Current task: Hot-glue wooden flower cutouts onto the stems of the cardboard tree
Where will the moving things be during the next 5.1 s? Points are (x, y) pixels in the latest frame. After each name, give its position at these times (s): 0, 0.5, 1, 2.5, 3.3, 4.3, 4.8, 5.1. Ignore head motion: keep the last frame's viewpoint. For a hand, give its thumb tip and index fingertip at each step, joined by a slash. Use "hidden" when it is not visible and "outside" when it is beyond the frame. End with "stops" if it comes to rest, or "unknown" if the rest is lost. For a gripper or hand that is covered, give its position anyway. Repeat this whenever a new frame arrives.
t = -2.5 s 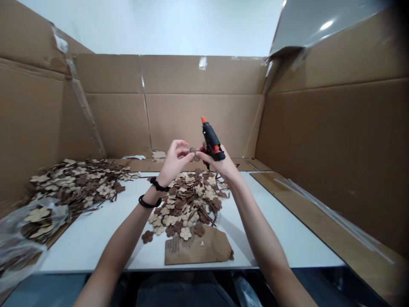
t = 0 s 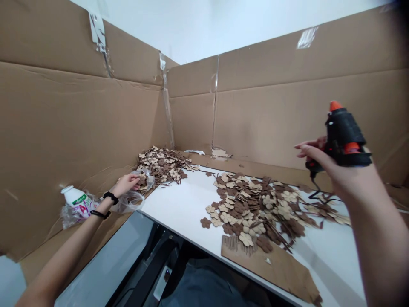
black hot glue gun with orange tip: hidden (344, 138) (341, 139) (279, 161) (270, 165) (341, 149) (334, 148) (352, 142)
brown wooden flower cutout: hidden hidden hidden (251, 164) (247, 165) (169, 177) hidden hidden
left hand: (144, 181)/(143, 178) (146, 177)/(143, 178) (146, 176)/(143, 179) (248, 160)/(248, 163) (256, 163)/(249, 163) (170, 175)/(173, 174) (142, 170)/(140, 169) unknown

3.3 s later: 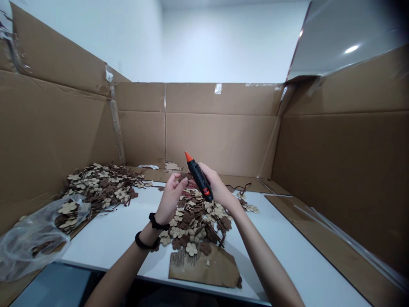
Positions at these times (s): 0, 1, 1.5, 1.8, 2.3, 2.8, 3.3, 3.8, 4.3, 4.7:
black hot glue gun with orange tip: (199, 178) (231, 164) (229, 164) (235, 160) (262, 153) (278, 148) (254, 155) (230, 161) (230, 159) (219, 162)
brown wooden flower cutout: (184, 179) (110, 201) hidden hidden hidden hidden hidden hidden hidden hidden
brown wooden flower cutout: hidden hidden hidden hidden hidden hidden (214, 180) (203, 170) (206, 172) (208, 174)
left hand: (190, 177)/(187, 177) (111, 198)/(117, 196) (70, 198)/(66, 196) unknown
right hand: (191, 181)/(191, 177) (210, 168)/(212, 161) (209, 168)/(212, 157) (215, 167)/(219, 157) (238, 157)/(240, 152) (254, 153)/(255, 153) (247, 156)/(239, 160) (229, 158)/(223, 169) (229, 155)/(223, 166) (210, 171)/(209, 162)

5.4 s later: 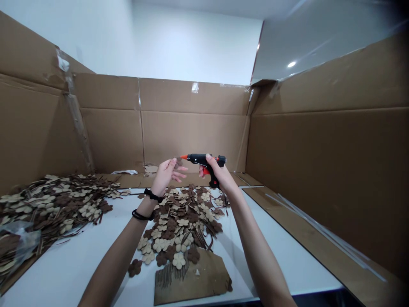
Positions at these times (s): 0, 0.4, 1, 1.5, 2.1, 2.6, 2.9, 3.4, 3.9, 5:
black hot glue gun with orange tip: (204, 161) (204, 164) (204, 164) (207, 159) (212, 157) (213, 157) (217, 154) (210, 156) (205, 158) (203, 158)
brown wooden flower cutout: (179, 163) (181, 164) (182, 164) (187, 172) (194, 170) (195, 169) (197, 163) (190, 166) (185, 166) (187, 168)
brown wooden flower cutout: hidden hidden hidden hidden hidden hidden (187, 176) (189, 167) (185, 167) (186, 169)
left hand: (178, 157)/(182, 162) (179, 156)/(185, 162) (179, 157)/(185, 163) (185, 167)/(183, 178) (179, 203)/(179, 205) (182, 191)/(181, 196) (188, 175)/(185, 172) (187, 167)/(184, 168) (183, 166)/(180, 168) (189, 168)/(187, 167)
right hand: (206, 155)/(202, 171) (205, 154)/(203, 173) (205, 155)/(206, 173) (192, 170)/(197, 166) (199, 169)/(204, 163) (200, 168)/(205, 163) (203, 162)/(208, 159) (196, 165)/(201, 162) (192, 167)/(196, 164) (190, 170)/(194, 165)

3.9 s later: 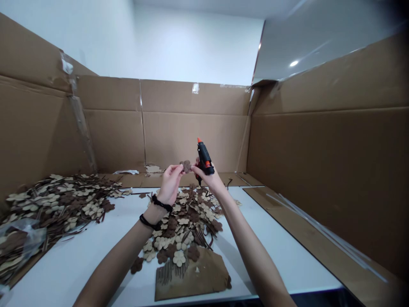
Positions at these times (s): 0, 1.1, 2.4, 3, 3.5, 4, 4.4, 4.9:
black hot glue gun with orange tip: (204, 158) (202, 158) (242, 149) (238, 148) (238, 147) (233, 151) (218, 162) (210, 163)
left hand: (183, 165)/(180, 168) (188, 168)/(187, 167) (78, 224)/(66, 231) outside (107, 218)/(106, 220) (184, 206)/(187, 207) (185, 158)/(184, 160) (182, 160)/(184, 162)
right hand: (192, 166)/(196, 164) (190, 170)/(194, 165) (221, 155)/(229, 154) (216, 158)/(225, 156) (220, 158)/(225, 156) (222, 152)/(217, 162) (222, 152)/(213, 172) (214, 154)/(210, 173)

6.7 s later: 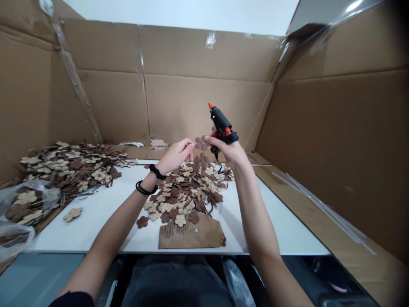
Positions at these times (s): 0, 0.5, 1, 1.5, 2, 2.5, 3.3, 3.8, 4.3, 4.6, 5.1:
black hot glue gun with orange tip: (221, 125) (233, 120) (223, 125) (218, 126) (213, 128) (212, 128) (184, 154) (179, 158) (183, 154) stops
clear plastic bag of flower cutouts: (26, 213) (26, 213) (26, 213) (26, 213) (26, 213) (26, 213) (26, 213) (26, 213) (26, 213) outside outside
brown wooden flower cutout: (201, 142) (209, 137) (203, 141) (196, 141) (196, 143) (194, 141) hidden hidden hidden hidden hidden
brown wooden flower cutout: hidden hidden (192, 161) (194, 143) (195, 144) (194, 142) hidden hidden hidden hidden hidden
pale wooden flower cutout: (75, 212) (75, 212) (75, 212) (75, 212) (75, 212) (75, 212) (117, 186) (71, 216) stops
left hand: (194, 145)/(195, 151) (184, 179)/(183, 178) (191, 159)/(190, 161) (192, 141)/(188, 144) (194, 142)/(188, 146) (196, 141)/(186, 145) (88, 177)/(88, 169) outside (9, 217)/(47, 200) (27, 197)/(41, 193) (50, 220)/(51, 208)
right hand: (205, 138)/(212, 135) (214, 131)/(222, 128) (208, 133)/(214, 133) (203, 136)/(208, 134) (200, 140)/(204, 135) (196, 140)/(203, 138) (179, 157)/(188, 153) (184, 167)/(182, 161) (189, 164)/(185, 159) stops

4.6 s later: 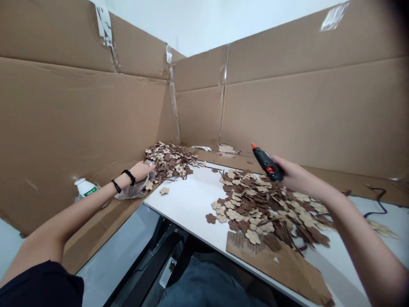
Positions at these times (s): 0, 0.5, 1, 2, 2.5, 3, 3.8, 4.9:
black hot glue gun with orange tip: (267, 164) (265, 165) (269, 163) (269, 164) (271, 163) (276, 162) (303, 154) outside
clear plastic bag of flower cutouts: (137, 185) (136, 188) (137, 188) (124, 173) (137, 181) stops
left hand: (148, 172)/(152, 171) (155, 189)/(155, 182) (142, 182)/(150, 179) (129, 155)/(131, 153) (135, 179)/(143, 170) (168, 195)/(175, 189) (141, 170)/(138, 160) (291, 165)/(291, 164)
right hand: (275, 179)/(269, 171) (273, 179)/(264, 170) (277, 178)/(269, 170) (281, 180)/(270, 171) (280, 179)/(271, 171) (279, 176)/(276, 168) (299, 170)/(300, 161) outside/(390, 136)

